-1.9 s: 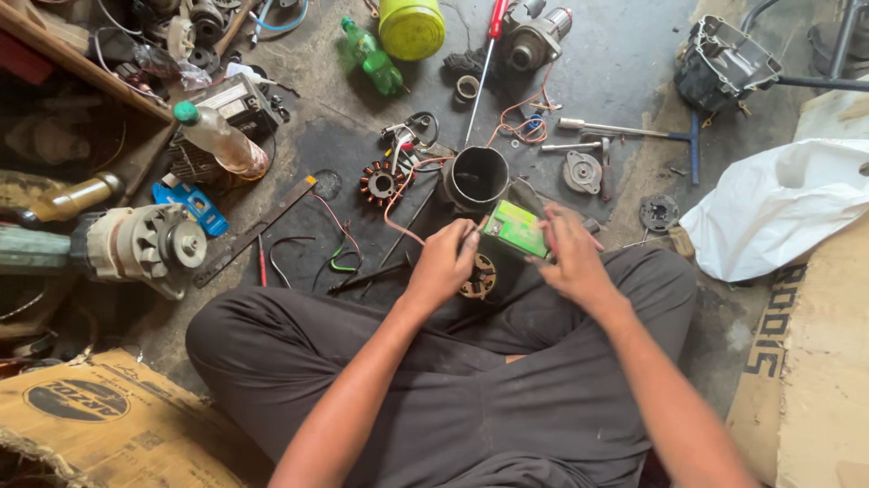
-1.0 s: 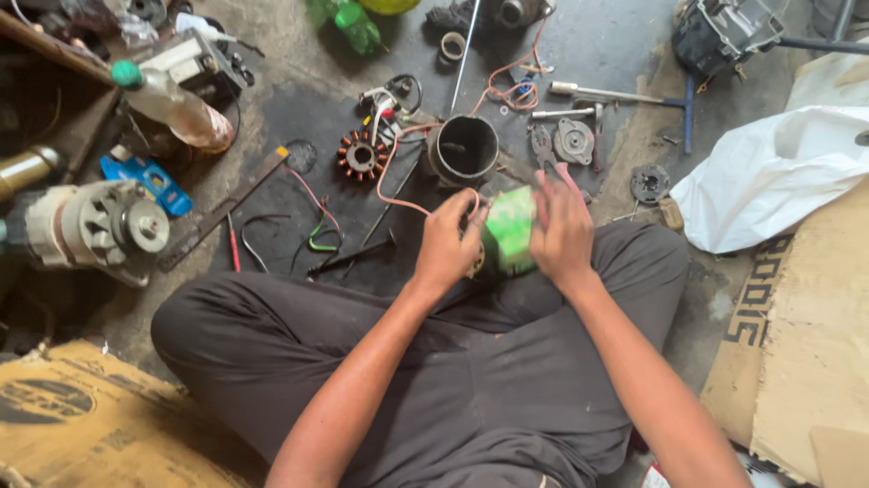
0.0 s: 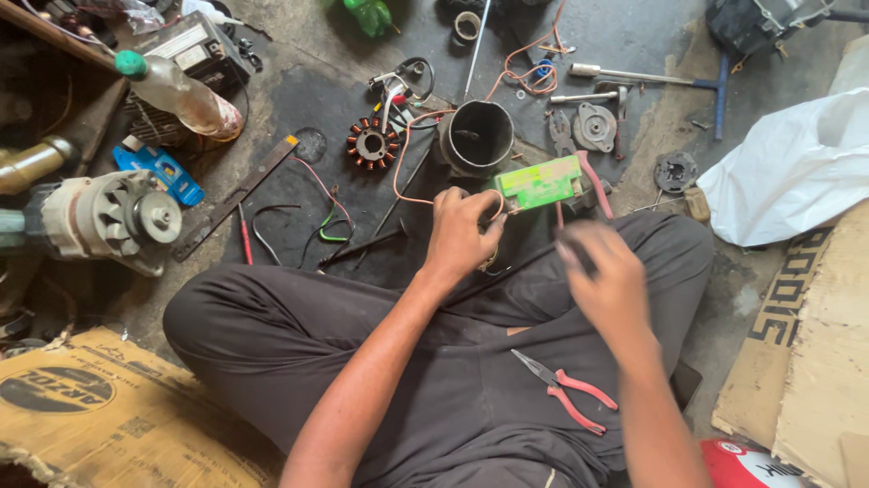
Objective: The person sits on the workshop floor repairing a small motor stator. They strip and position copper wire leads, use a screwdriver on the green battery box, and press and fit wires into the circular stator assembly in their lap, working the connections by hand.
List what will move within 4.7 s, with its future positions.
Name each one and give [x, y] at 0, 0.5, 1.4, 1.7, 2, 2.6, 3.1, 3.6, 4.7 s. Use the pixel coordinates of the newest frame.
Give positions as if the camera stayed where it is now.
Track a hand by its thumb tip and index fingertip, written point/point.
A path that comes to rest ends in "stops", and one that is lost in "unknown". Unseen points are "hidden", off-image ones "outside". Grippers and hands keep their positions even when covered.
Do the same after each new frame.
green battery: [540, 186] [540, 186] [535, 167] stops
long red-handled screwdriver: [477, 47] [477, 47] [477, 47] [477, 47] [477, 47] [628, 415] [535, 345] [526, 318] [632, 282]
long copper-colored wire lead: [409, 130] [404, 112] [388, 106] [385, 68] [397, 44] [403, 105] [398, 138] [397, 143] [399, 158]
left hand: [503, 220]/[497, 209] [503, 197]/[494, 186] [493, 188]/[490, 189] [491, 154]/[493, 157] [506, 135]/[507, 139] [513, 198]/[507, 183] [515, 213]/[505, 198] [511, 214]/[505, 199] [510, 226]/[502, 212]
right hand: [564, 252]/[570, 236] [521, 197]/[528, 187] [502, 190]/[524, 167] [539, 41]/[542, 22] outside [791, 306]/[749, 296] [545, 446]/[553, 397] [547, 404]/[551, 366] [588, 355]/[604, 359]

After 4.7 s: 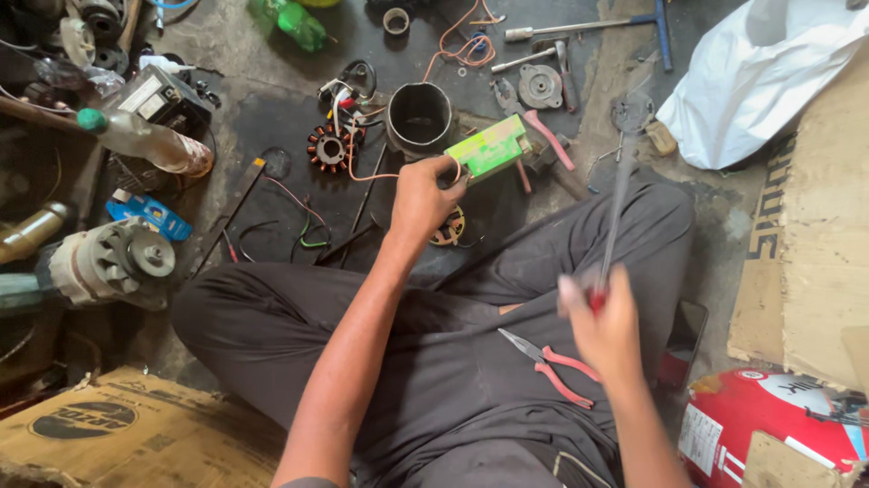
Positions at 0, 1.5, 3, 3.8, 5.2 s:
green battery: [489, 149] [493, 177] stops
long red-handled screwdriver: [615, 217] [533, 273] [540, 236] [543, 255] [541, 273]
long copper-colored wire lead: [352, 136] [343, 135] [345, 125] stops
left hand: [466, 177]/[457, 167] [444, 190]/[435, 184] [444, 184]/[438, 180] [441, 185]/[435, 182] [448, 190]/[443, 187]
right hand: [562, 279]/[581, 283] [569, 335]/[573, 299] [620, 300]/[611, 284] [600, 332]/[617, 296] [587, 332]/[585, 299]

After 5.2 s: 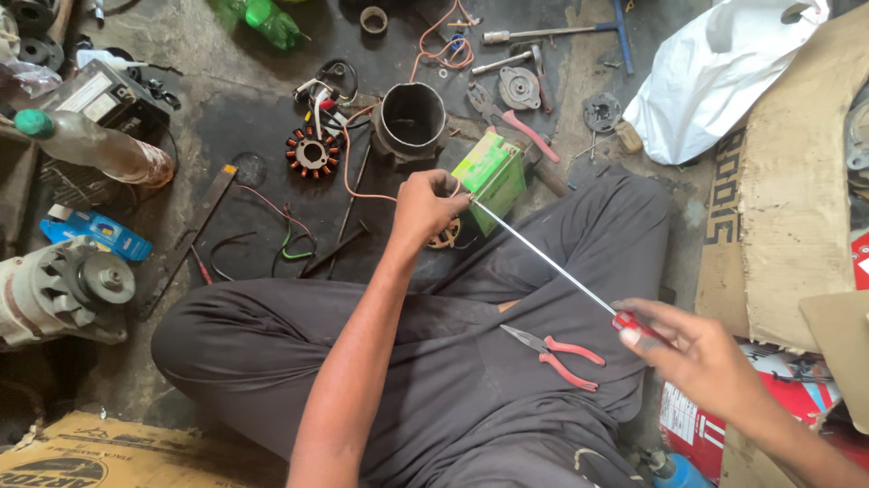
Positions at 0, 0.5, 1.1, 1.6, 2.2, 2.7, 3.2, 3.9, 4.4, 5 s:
green battery: [490, 178] [495, 179] [506, 159] [507, 170] [485, 158] stops
long red-handled screwdriver: [570, 278] [576, 301] [535, 350] stops
long copper-colored wire lead: [348, 133] [352, 134] [353, 128] [363, 116] [356, 62] [304, 63] [292, 72] [330, 92] [318, 79] [296, 74]
left hand: [465, 198]/[457, 194] [474, 202]/[462, 194] [472, 181]/[470, 158] [478, 188]/[483, 177] [322, 213]/[308, 197] [179, 178]/[150, 173] [123, 206]/[73, 205] [489, 265]/[480, 256] [454, 195]/[445, 189] [460, 189]/[457, 170]
right hand: [633, 335]/[623, 302] [622, 352]/[606, 328] [594, 411]/[586, 381] [527, 186]/[509, 114] [502, 159]/[507, 122] [509, 126]/[505, 108] [433, 224]/[423, 203] [481, 251]/[467, 248] [493, 216]/[502, 195] [527, 218]/[534, 183]

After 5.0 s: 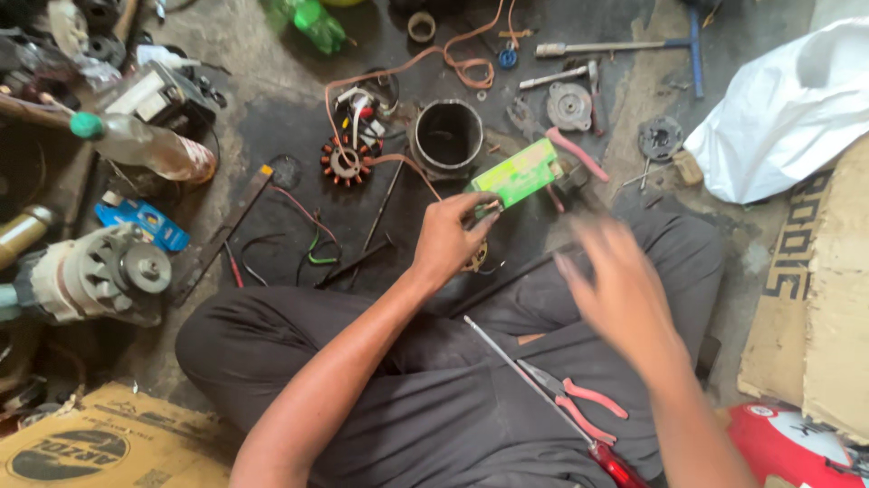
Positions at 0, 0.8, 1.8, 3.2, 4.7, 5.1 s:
long red-handled screwdriver: [549, 400] [549, 400] [549, 400] [549, 400] [549, 400] [595, 328]
long copper-colored wire lead: [333, 87] [341, 96] [340, 97] [331, 95] [349, 100] [366, 104]
left hand: [495, 219]/[493, 199] [480, 217]/[493, 202] [479, 210]/[493, 200] [489, 215]/[491, 201] [505, 210]/[504, 195] [511, 213]/[506, 196]
right hand: [565, 264]/[578, 226] [501, 221]/[509, 218] [500, 221]/[506, 217] [509, 210]/[512, 201] outside/[638, 446] [641, 410]/[645, 378]

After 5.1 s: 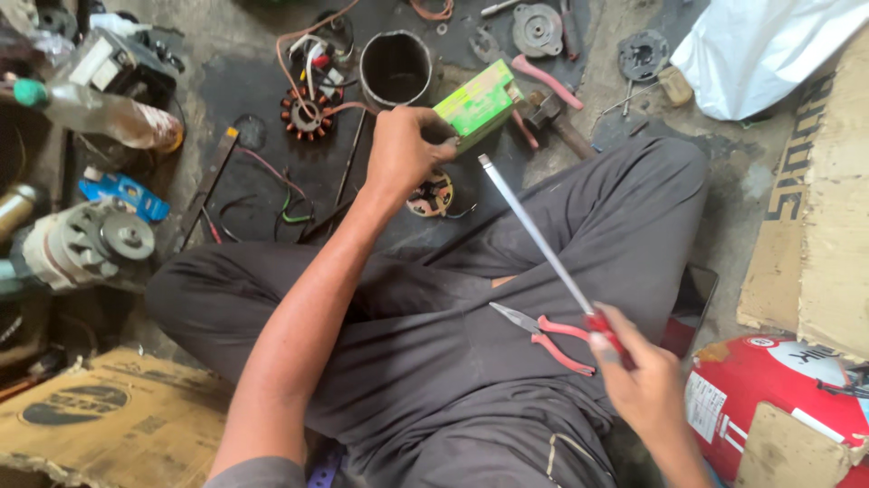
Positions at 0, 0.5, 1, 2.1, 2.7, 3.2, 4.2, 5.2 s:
long red-handled screwdriver: [554, 262] [537, 252] [532, 244] [535, 248] [520, 257] [526, 229] [525, 228] [531, 235]
left hand: [452, 146]/[448, 130] [452, 146]/[448, 129] [447, 139]/[444, 127] [447, 141]/[443, 130] [443, 160]/[436, 131] [460, 132]/[443, 113] [444, 125]/[441, 115] [444, 123]/[444, 113]
right hand: [598, 338]/[604, 308] [573, 316]/[583, 288] [565, 318]/[578, 284] [577, 310]/[573, 301] [546, 324]/[555, 306] [571, 310]/[580, 287] [569, 299]/[585, 281] [571, 302]/[574, 286]

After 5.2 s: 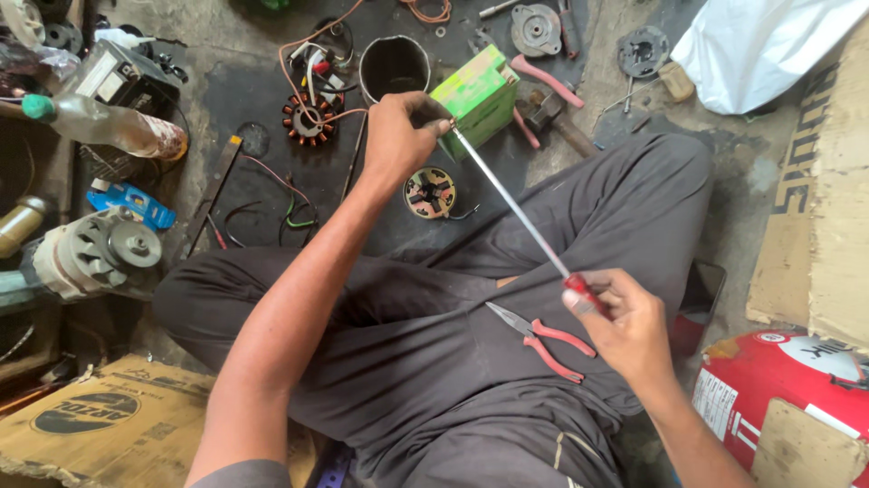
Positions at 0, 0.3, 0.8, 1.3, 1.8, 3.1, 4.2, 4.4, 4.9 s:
green battery: [477, 99] [477, 100] [486, 109] [484, 113] stops
red-handled needle-nose pliers: [532, 333] [532, 333] [532, 333] [532, 333] [532, 333] [552, 333] [525, 227] [522, 218] [501, 180]
long red-handled screwdriver: [534, 233] [536, 242] [553, 315] [478, 283] [478, 283] [478, 283] [478, 283] [478, 283] hidden
long copper-colored wire lead: [282, 50] [281, 50] [273, 44] [232, 34] outside [284, 51] [285, 95] stops
left hand: [445, 124]/[445, 114] [446, 126]/[443, 116] [457, 155]/[451, 138] [400, 126]/[397, 104] [313, 61]/[312, 45] [304, 143]/[343, 103] [460, 219]/[461, 196] [463, 217]/[473, 204] [408, 181]/[401, 206]
right hand: [575, 299]/[578, 283] [587, 280]/[569, 291] [597, 388]/[596, 358] [567, 95]/[573, 94] outside [547, 369]/[562, 363] [514, 258]/[503, 237] [515, 243]/[501, 227] [475, 225]/[465, 193]

